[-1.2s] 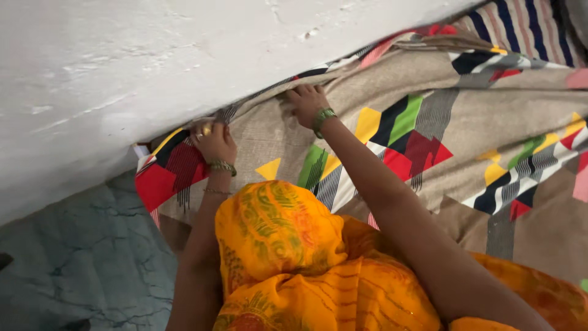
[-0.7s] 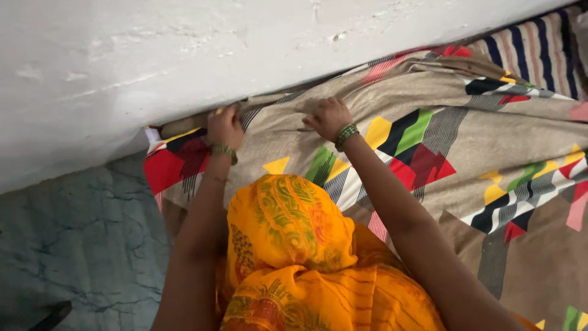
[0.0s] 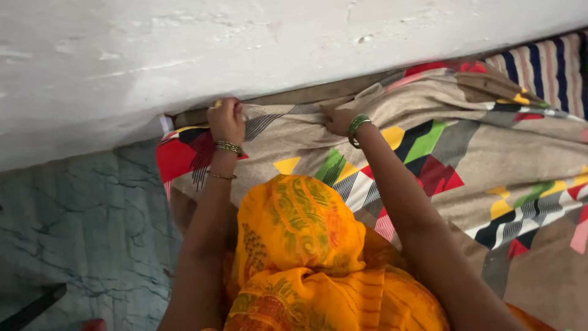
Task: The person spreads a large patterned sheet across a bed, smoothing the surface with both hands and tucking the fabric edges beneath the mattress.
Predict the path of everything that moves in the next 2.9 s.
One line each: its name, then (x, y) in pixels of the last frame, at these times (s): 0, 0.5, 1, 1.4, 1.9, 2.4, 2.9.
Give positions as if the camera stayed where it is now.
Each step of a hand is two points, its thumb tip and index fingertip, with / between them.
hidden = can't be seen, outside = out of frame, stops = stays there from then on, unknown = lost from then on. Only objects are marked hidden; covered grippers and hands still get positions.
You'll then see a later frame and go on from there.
beige geometric patterned bedsheet: (409, 184) (411, 184) (413, 185) (411, 188) (419, 187) (431, 190) (416, 189)
left hand: (239, 106)/(236, 104) (186, 140)/(183, 134) (164, 114)/(159, 113) (217, 132)/(202, 114) (254, 141)/(239, 119) (302, 155)/(286, 145) (272, 129)/(263, 123)
right hand: (323, 125)/(323, 108) (328, 117)/(330, 112) (333, 119)/(338, 100) (333, 119)/(342, 91) (332, 120)/(337, 91) (331, 102)/(333, 93) (346, 104)/(351, 97)

